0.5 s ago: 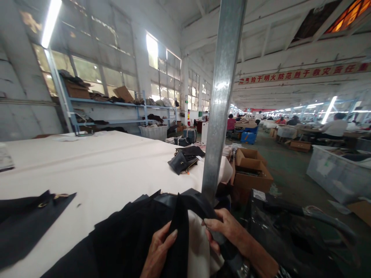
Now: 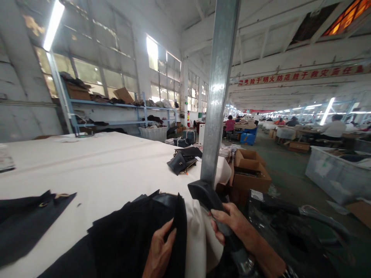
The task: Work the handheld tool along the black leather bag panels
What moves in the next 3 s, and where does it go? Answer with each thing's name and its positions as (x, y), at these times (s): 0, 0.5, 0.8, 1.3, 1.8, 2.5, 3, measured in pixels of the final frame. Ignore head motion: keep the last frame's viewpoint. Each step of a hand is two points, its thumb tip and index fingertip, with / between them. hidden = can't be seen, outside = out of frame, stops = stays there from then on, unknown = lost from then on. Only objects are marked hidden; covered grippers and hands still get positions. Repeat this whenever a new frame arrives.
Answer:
black handheld tool: (214, 208) (240, 230) (246, 246) (221, 258) (213, 237) (210, 243) (213, 237)
black leather bag panel with zipper: (125, 239) (119, 241) (122, 245) (125, 252) (129, 243) (127, 244) (127, 246)
left hand: (178, 224)/(181, 215) (119, 168)/(125, 165) (176, 235)/(184, 225) (171, 247)/(177, 238) stops
right hand: (211, 210)/(209, 217) (246, 243)/(250, 264) (260, 270)/(250, 264) outside/(224, 270) (208, 239)/(214, 255) (205, 243)/(208, 249) (207, 238)/(210, 249)

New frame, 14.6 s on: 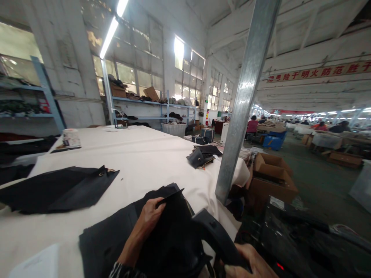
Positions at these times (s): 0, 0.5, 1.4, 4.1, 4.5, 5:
black handheld tool: hidden (200, 233) (220, 220) hidden (235, 259) (214, 236)
black leather bag panel with zipper: (148, 236) (146, 237) (151, 238) (137, 242) (142, 238) (143, 238)
left hand: (168, 203)/(170, 204) (172, 218)/(170, 217) (167, 234)/(169, 224) (170, 234)/(173, 242) (170, 260)/(175, 242) (172, 265)/(175, 247)

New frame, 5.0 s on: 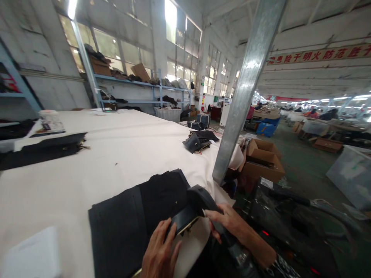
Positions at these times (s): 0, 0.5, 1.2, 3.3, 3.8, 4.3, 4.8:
black handheld tool: (213, 214) (196, 235) (194, 235) hidden (245, 247) (211, 228) (211, 211)
black leather bag panel with zipper: (142, 218) (143, 225) (146, 216) (129, 182) (163, 199) (160, 198) (159, 202)
left hand: (173, 239)/(174, 224) (151, 257)/(146, 273) (137, 234)/(135, 246) (128, 193)/(132, 190) (174, 232)/(178, 219) (170, 235)/(177, 220) (151, 229)/(155, 216)
right hand: (206, 210)/(210, 226) (199, 256)/(199, 247) (196, 255)/(196, 245) unknown

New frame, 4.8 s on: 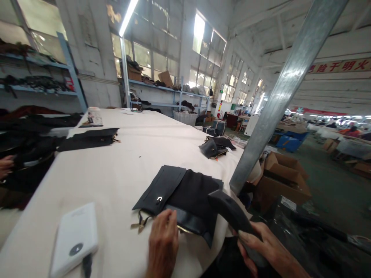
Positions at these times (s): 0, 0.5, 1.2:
black handheld tool: (235, 218) (199, 218) (205, 203)
left hand: (172, 223)/(176, 212) (159, 203)/(156, 215) (153, 207)/(151, 206)
right hand: (238, 231)/(242, 252) (201, 229)/(202, 227) (201, 204)/(203, 217)

